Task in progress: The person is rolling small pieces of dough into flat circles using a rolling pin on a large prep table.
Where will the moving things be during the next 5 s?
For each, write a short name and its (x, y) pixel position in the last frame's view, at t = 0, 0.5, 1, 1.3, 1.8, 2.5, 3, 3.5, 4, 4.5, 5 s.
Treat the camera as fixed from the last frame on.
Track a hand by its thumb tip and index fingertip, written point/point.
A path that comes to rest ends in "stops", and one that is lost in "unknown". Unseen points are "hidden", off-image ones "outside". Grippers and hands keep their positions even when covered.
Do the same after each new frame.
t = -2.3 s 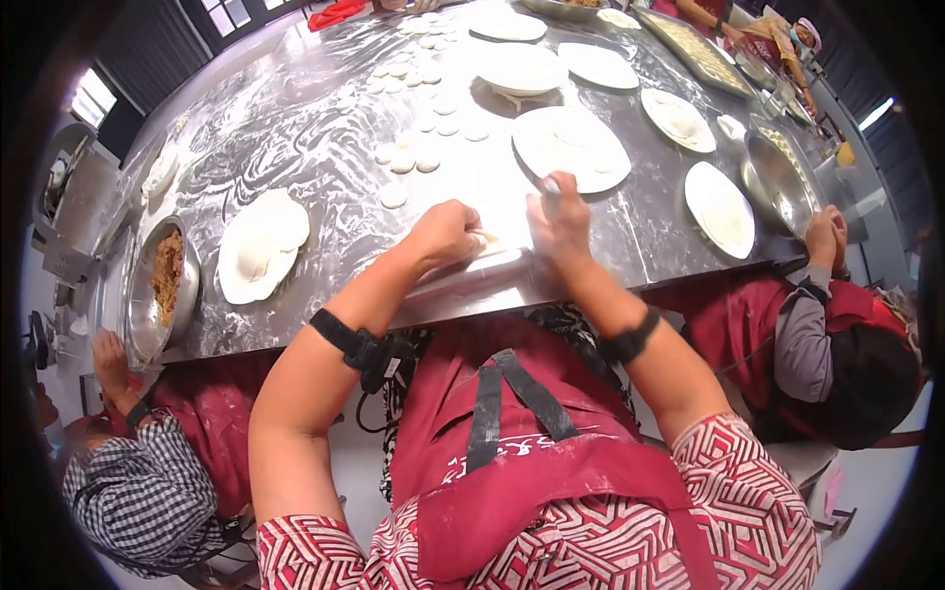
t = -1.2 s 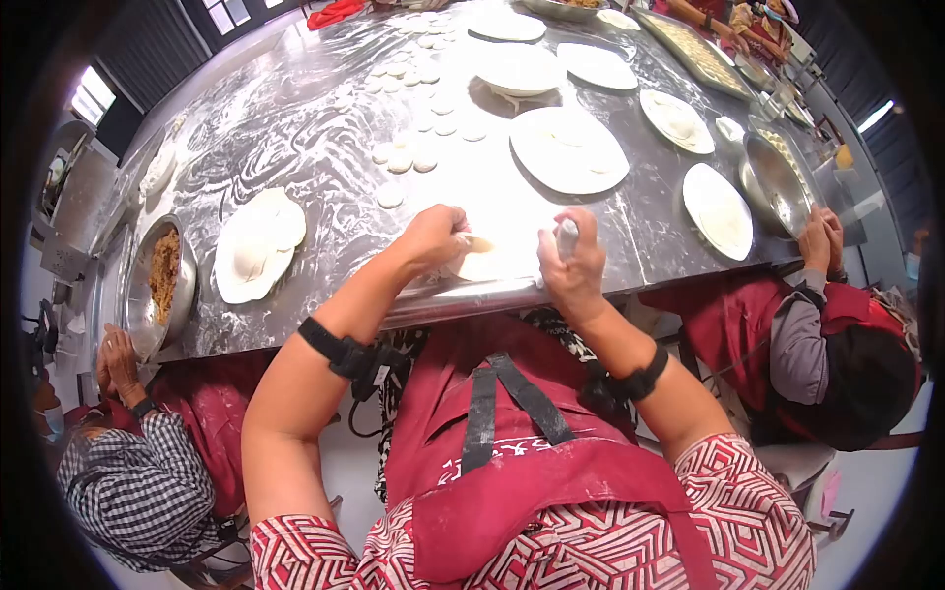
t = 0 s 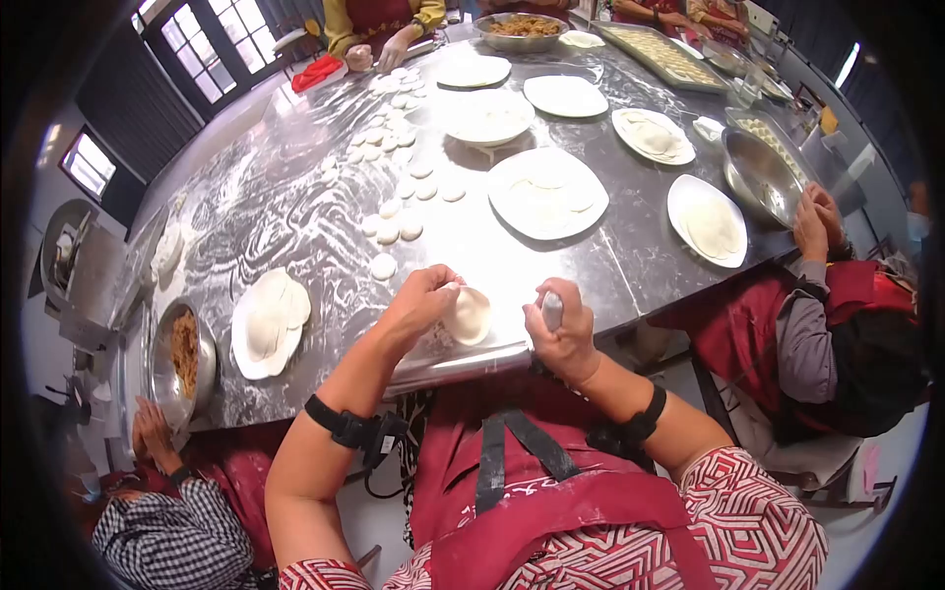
steel rolling pin with handle: (464, 364) (468, 360) (449, 365) (450, 355) (459, 352) (450, 328) (452, 332) (456, 339) (458, 346) stops
round dough wrapper: (468, 314) (509, 191) stops
small white dough piece: (382, 265) (385, 266) (387, 267) (454, 322) (458, 321) (457, 298) (460, 301) (464, 302) (468, 305) (468, 314) (467, 315)
left hand: (458, 289)/(463, 291) (420, 207)/(419, 205) (386, 261)/(371, 261) (449, 303)/(448, 298) (450, 318)/(450, 312) (449, 301)/(449, 293) (461, 304)/(456, 301) (458, 307)/(451, 304) (461, 304)/(455, 301) (461, 305)/(455, 301) (451, 308)/(451, 302)
right hand: (527, 309)/(542, 286) (526, 307)/(542, 281) (525, 299)/(538, 281) (518, 277)/(529, 261) (521, 281)/(528, 254) (490, 236)/(498, 214) (497, 243)/(505, 221) (511, 256)/(516, 233) (516, 274)/(526, 252) (521, 280)/(531, 259) (521, 281)/(531, 264)

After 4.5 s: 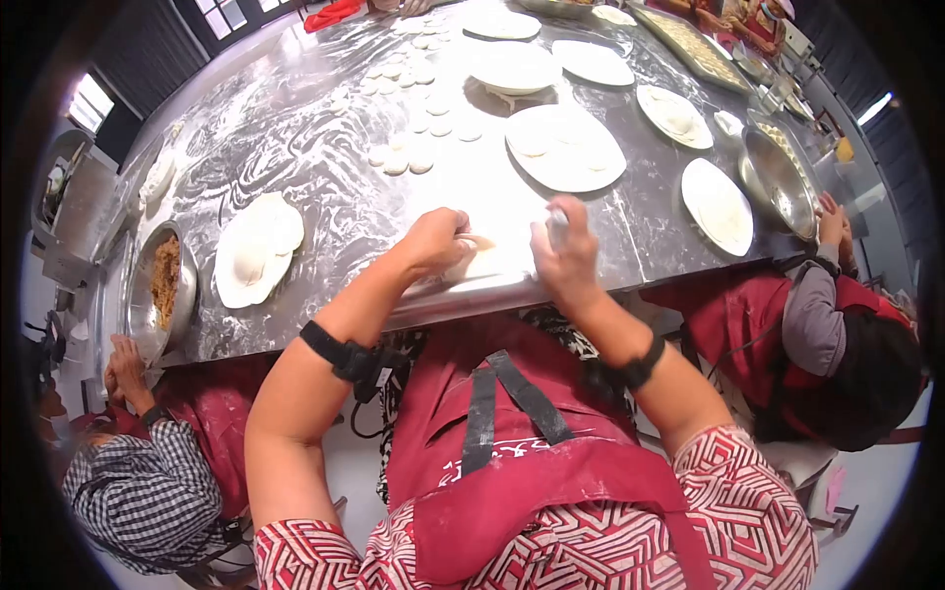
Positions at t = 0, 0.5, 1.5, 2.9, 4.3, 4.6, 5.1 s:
steel rolling pin with handle: (467, 289) (466, 288) (489, 283) (448, 264) (454, 259) (458, 276) (458, 275)
small white dough piece: (472, 255) (470, 256) (576, 152) stops
small white dough piece: (419, 158) (419, 158) hidden (465, 234) (468, 232) (471, 249) (473, 250)
left hand: (468, 243)/(461, 239) (456, 245)/(457, 239) (503, 135)/(497, 124) (466, 234)/(468, 231) (464, 234)/(460, 229) (460, 255)/(458, 252) (462, 250)/(457, 247)
right hand: (539, 222)/(554, 201) (538, 223)/(553, 206) (540, 247)/(559, 221) (508, 178)/(521, 156) (508, 171)/(520, 151) (525, 199)/(539, 177) (522, 190)/(536, 167)

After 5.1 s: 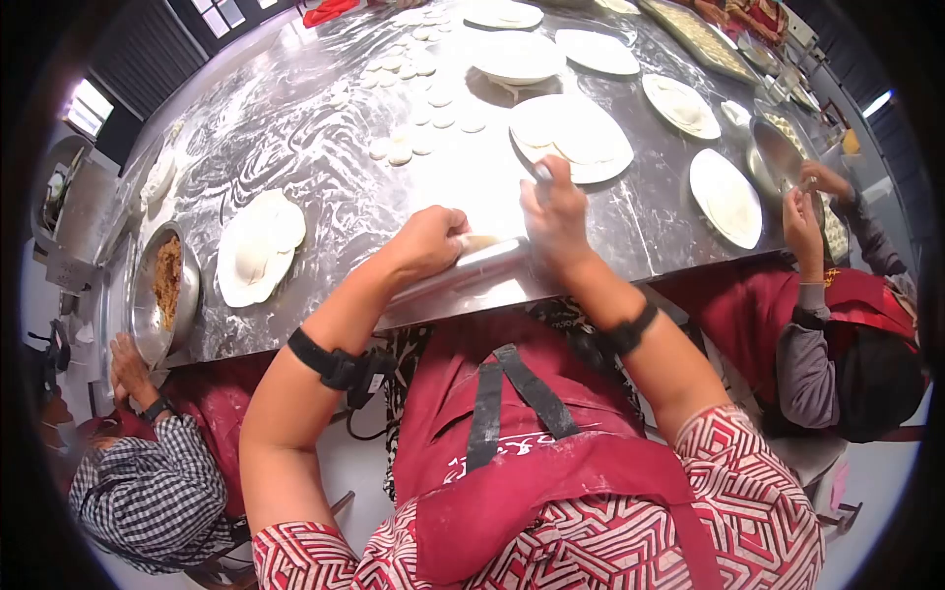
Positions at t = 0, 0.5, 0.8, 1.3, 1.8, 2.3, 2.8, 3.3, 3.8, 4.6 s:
steel rolling pin with handle: (462, 270) (464, 264) (469, 288) (469, 289) (469, 296) (469, 290) (477, 276) (472, 294) (454, 270) (464, 265)
small white dough piece: (477, 243) (479, 238) (481, 250) (478, 248) (475, 253) (479, 258) (548, 114) stops
small white dough piece: (472, 122) (472, 122) (472, 122) (472, 122) (472, 122) (472, 122) (479, 156) (488, 200) (463, 239) (464, 238)
left hand: (466, 244)/(461, 241) (471, 240)/(464, 238) (470, 240)/(466, 238) (470, 239)/(467, 238) (466, 243)/(469, 241) (481, 238)/(482, 238) (472, 127)/(478, 116) (490, 204)/(489, 196) (460, 239)/(456, 235) (461, 241)/(458, 238)
right hand: (527, 182)/(541, 159) (524, 176)/(538, 155) (543, 214)/(560, 193) (545, 220)/(562, 199) (549, 230)/(568, 208) (543, 230)/(562, 204) (545, 236)/(562, 210) (547, 244)/(563, 222) (522, 178)/(537, 156) (524, 176)/(536, 155)

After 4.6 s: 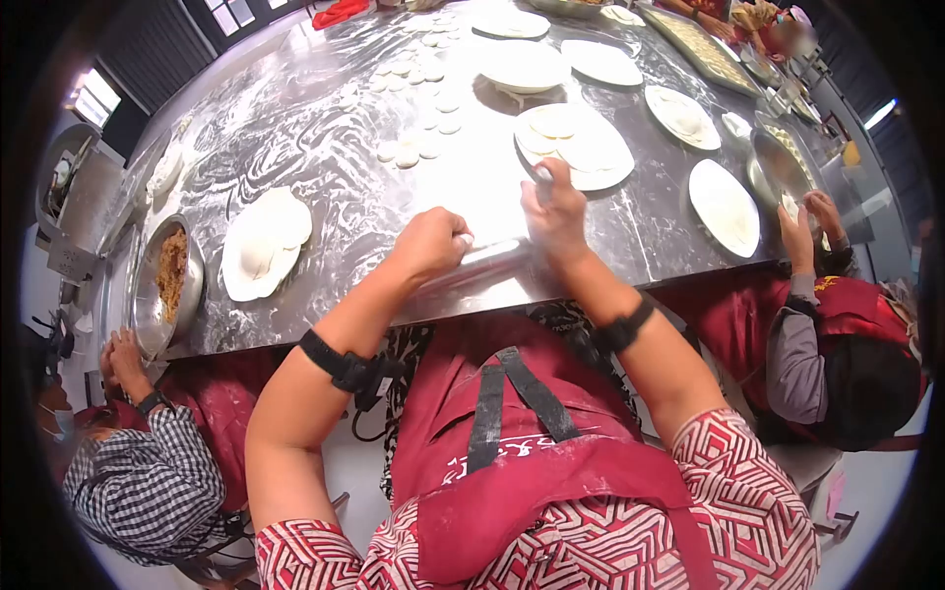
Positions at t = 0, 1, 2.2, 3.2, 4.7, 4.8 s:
steel rolling pin with handle: (468, 265) (463, 259) (467, 262) (467, 271) (468, 296) (471, 278)
small white dough piece: (468, 240) (475, 236) (470, 235) (476, 240) (556, 125) (556, 125)
small white dough piece: (430, 149) (430, 149) (430, 149) (430, 149) (472, 248) (473, 251)
right hand: (528, 181)/(541, 162) (521, 174)/(535, 153) (528, 178)/(540, 160) (531, 191)/(546, 170) (546, 235)/(563, 215) (537, 211)/(553, 190)

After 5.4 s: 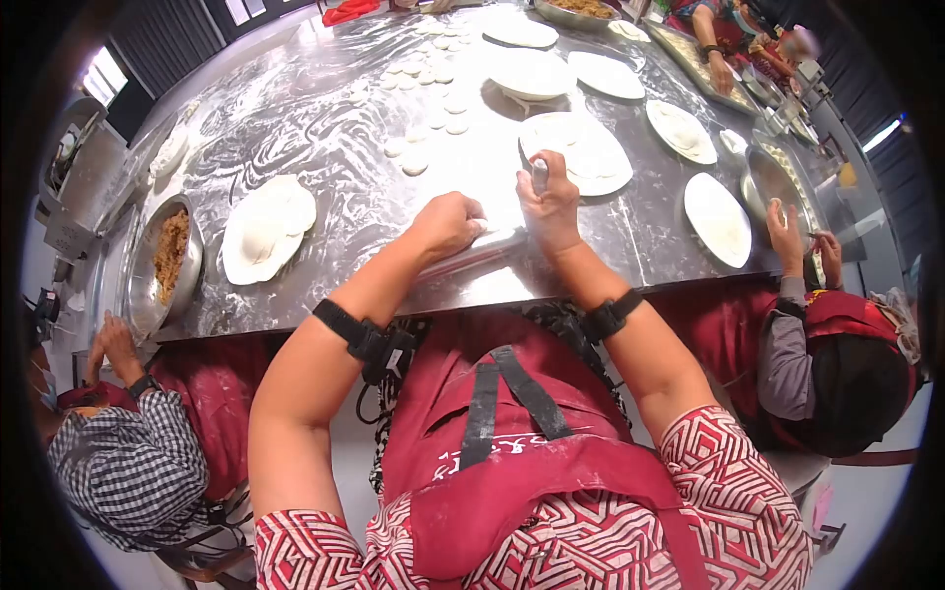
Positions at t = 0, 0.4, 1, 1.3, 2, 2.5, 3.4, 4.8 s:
steel rolling pin with handle: (470, 254) (471, 257) (468, 255) (467, 262) (471, 267) (474, 271) (483, 282) (474, 288)
small white dough piece: (483, 227) (477, 231) (479, 229) (481, 238) (483, 237) (483, 237) (576, 134) (556, 146)
small white dough piece: (413, 164) (413, 164) (413, 164) (413, 164) (413, 164) (413, 164) hidden (479, 250)
left hand: (480, 229)/(477, 225) (466, 233)/(463, 228) (473, 232)/(470, 228) (470, 239)/(467, 235) (475, 238)/(473, 232) (474, 238)/(469, 233) (549, 119)/(546, 121) (472, 241)/(471, 246)
right hand: (526, 176)/(539, 156) (530, 178)/(542, 160) (526, 177)/(540, 157) (533, 189)/(547, 171) (537, 194)/(553, 176) (542, 207)/(557, 187) (547, 237)/(568, 214) (548, 217)/(561, 199)

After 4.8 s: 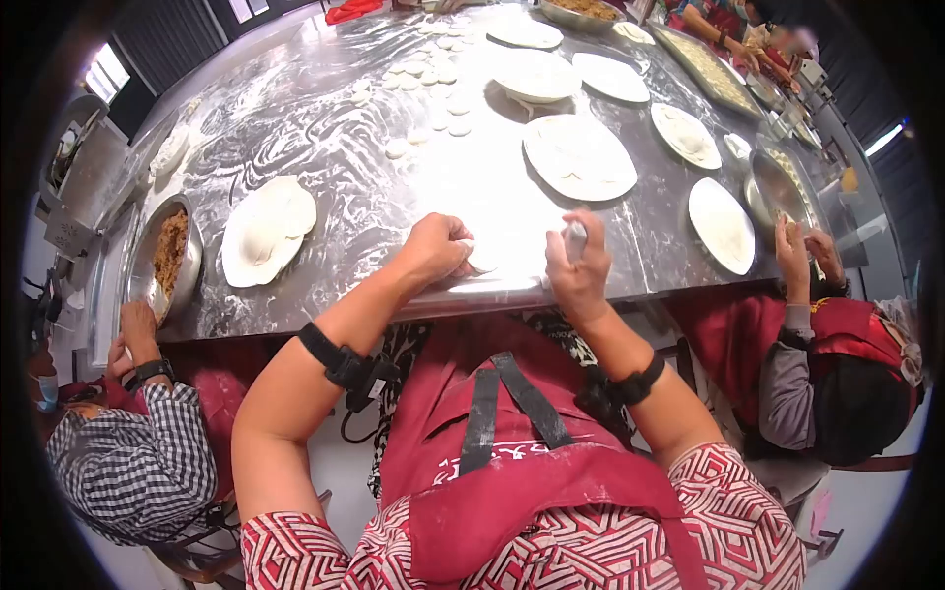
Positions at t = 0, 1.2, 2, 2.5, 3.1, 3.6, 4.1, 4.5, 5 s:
steel rolling pin with handle: (475, 295) (465, 254) (468, 288) (468, 282) (467, 265) (473, 294) (500, 282) (489, 280) (477, 294)
small white dough piece: (481, 257) (479, 226) (480, 255) (474, 247) (479, 241) (473, 255) (576, 161) (587, 147) (587, 147)
small white dough piece: (459, 127) (459, 127) (459, 127) (459, 127) (459, 127) (459, 127) (459, 127) (468, 173) (483, 249)
left hand: (474, 247)/(473, 252) (481, 230)/(477, 225) (469, 250)/(469, 246) (470, 251)/(469, 245) (470, 242)/(468, 238) (470, 245)/(464, 240) (577, 153)/(576, 152) (467, 152)/(478, 137) (491, 241)/(489, 242)
right hand: (552, 224)/(566, 205) (522, 167)/(537, 150) (550, 227)/(566, 206) (550, 223)/(568, 206) (534, 184)/(551, 167) (555, 242)/(574, 222) stops

